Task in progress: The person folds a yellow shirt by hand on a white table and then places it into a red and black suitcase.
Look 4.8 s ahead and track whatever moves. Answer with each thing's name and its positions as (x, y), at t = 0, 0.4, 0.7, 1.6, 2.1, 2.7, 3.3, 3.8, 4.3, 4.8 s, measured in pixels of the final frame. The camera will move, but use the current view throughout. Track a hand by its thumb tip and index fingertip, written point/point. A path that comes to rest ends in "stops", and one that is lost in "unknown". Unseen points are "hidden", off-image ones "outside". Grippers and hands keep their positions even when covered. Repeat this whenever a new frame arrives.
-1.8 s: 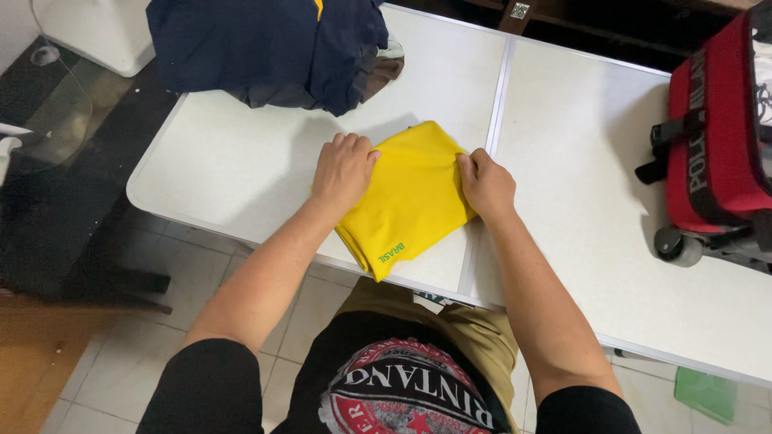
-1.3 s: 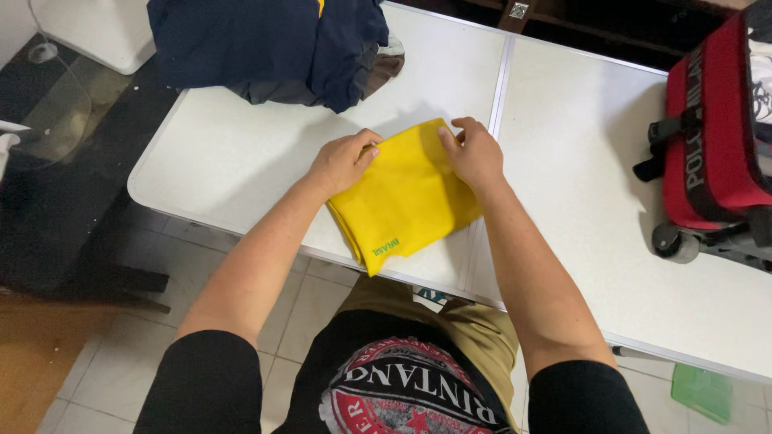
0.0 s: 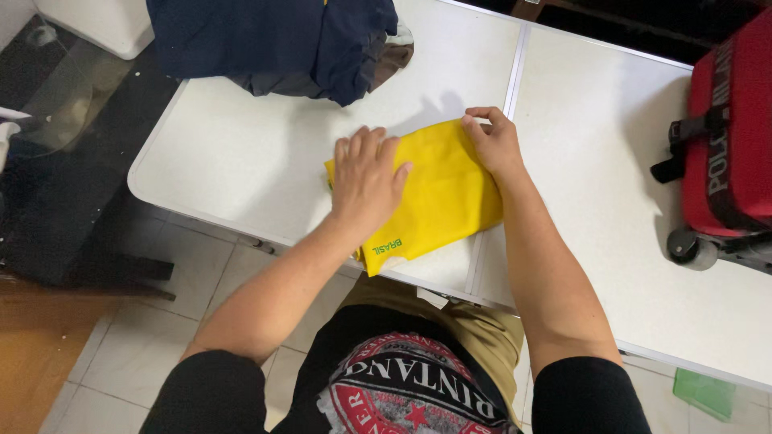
yellow shirt with green collar: (416, 190) (416, 192) (418, 193) (413, 192) (411, 190) (419, 192) (441, 203) (702, 200) (501, 203) (477, 219)
left hand: (402, 168)/(390, 146) (424, 214)/(415, 168) (423, 218)/(416, 172) (392, 196)/(372, 155) (399, 201)/(383, 156) (470, 246)/(466, 190) (506, 235)/(506, 203) (588, 301)/(600, 232) (420, 206)/(424, 192) (404, 221)/(388, 180)
right hand: (467, 120)/(469, 119) (471, 132)/(461, 126) (469, 133)/(466, 131) (443, 185)/(456, 147) (436, 166)/(448, 133) (507, 201)/(518, 211) (510, 234)/(471, 213) (604, 208)/(625, 178) (464, 196)/(496, 166) (554, 196)/(568, 202)

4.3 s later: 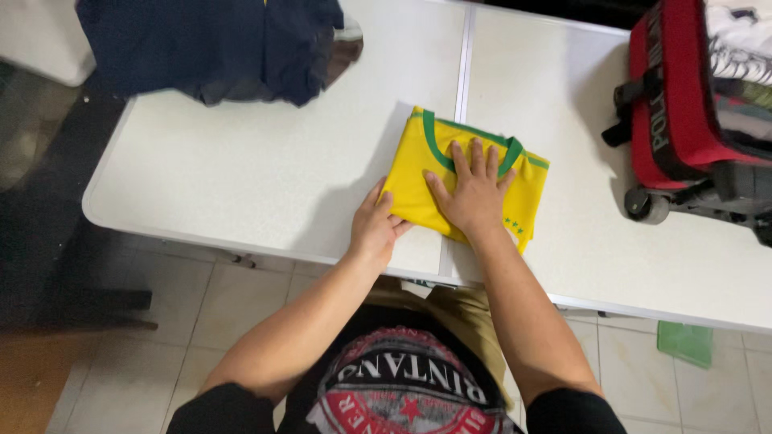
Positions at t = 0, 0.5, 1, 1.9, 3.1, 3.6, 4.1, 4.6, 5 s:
yellow shirt with green collar: (467, 178) (444, 197) (441, 199) (445, 196) (443, 195) (444, 198) (442, 203) (448, 200) (432, 186)
left hand: (388, 192)/(392, 177) (372, 207)/(350, 169) (371, 199)/(365, 172) (442, 248)/(434, 196) (425, 185)/(397, 139) (412, 181)/(397, 145) (448, 157)/(437, 122) (452, 204)/(466, 174) (446, 195)/(446, 159)
right hand: (430, 176)/(458, 143) (516, 166)/(530, 170) (521, 173)/(537, 163) (473, 106)/(483, 82) (474, 203)/(507, 171) (468, 205)/(499, 173) (467, 208)/(498, 176) (470, 214)/(498, 179) (457, 243)/(466, 222)

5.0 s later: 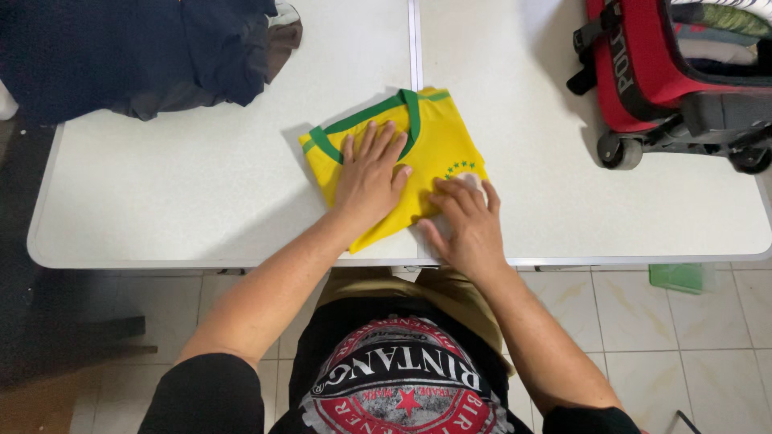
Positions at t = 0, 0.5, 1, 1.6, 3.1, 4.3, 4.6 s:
yellow shirt with green collar: (393, 166) (388, 168) (406, 175) (401, 178) (409, 182) stops
left hand: (411, 174)/(405, 135) (420, 192)/(414, 150) (422, 208)/(428, 164) (364, 131)/(342, 90) (436, 236)/(442, 191) (375, 180)/(367, 145) (364, 139)/(343, 100)
right hand: (428, 223)/(434, 200) (459, 151)/(465, 125) (484, 92)/(481, 80) (448, 142)/(447, 125) (437, 125)/(439, 131) (508, 169)/(511, 156) (443, 233)/(447, 216)

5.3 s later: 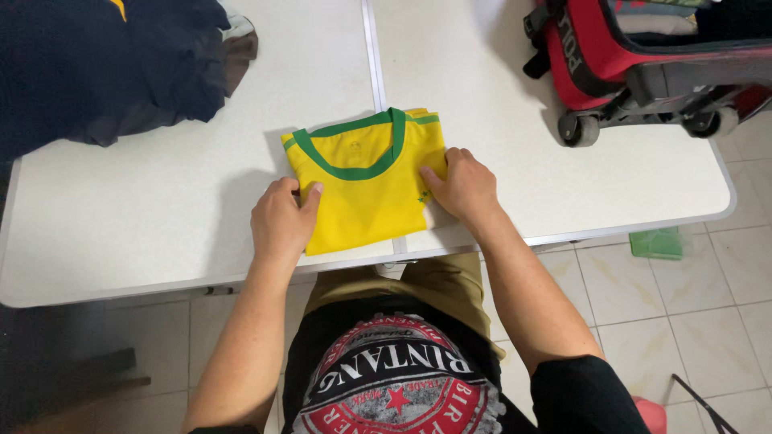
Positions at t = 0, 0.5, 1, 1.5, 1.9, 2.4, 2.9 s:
yellow shirt with green collar: (365, 178) (383, 194) (476, 142) outside outside outside outside
left hand: (319, 187)/(302, 194) (334, 214)/(341, 212) (416, 170)/(420, 146) outside outside outside (593, 12)/outside
right hand: (425, 170)/(447, 165) (443, 160)/(435, 165) (555, 121)/(547, 114) outside outside outside outside

